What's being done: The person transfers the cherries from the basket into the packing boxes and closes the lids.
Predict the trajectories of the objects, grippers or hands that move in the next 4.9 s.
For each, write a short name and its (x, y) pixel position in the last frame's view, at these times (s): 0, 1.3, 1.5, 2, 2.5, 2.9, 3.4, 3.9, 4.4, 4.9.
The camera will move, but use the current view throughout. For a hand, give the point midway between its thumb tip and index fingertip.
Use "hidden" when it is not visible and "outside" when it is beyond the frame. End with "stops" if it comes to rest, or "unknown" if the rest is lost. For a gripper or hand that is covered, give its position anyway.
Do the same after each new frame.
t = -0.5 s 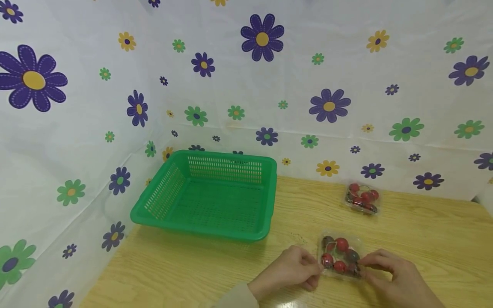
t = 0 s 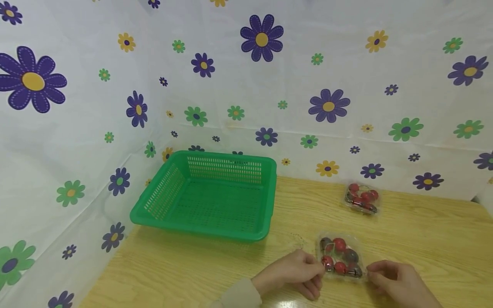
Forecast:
clear plastic box of cherries: (340, 256) (341, 257) (342, 257) (341, 257) (341, 257) (342, 258) (342, 258) (342, 257) (341, 257) (361, 256)
left hand: (311, 270) (310, 268) (310, 268) (310, 268) (310, 268) (309, 268) (301, 265) (265, 238) (235, 232) (234, 231)
right hand: (350, 263) (349, 272) (349, 273) (348, 273) (349, 274) (349, 275) (353, 267) (331, 254) (320, 261) (339, 260)

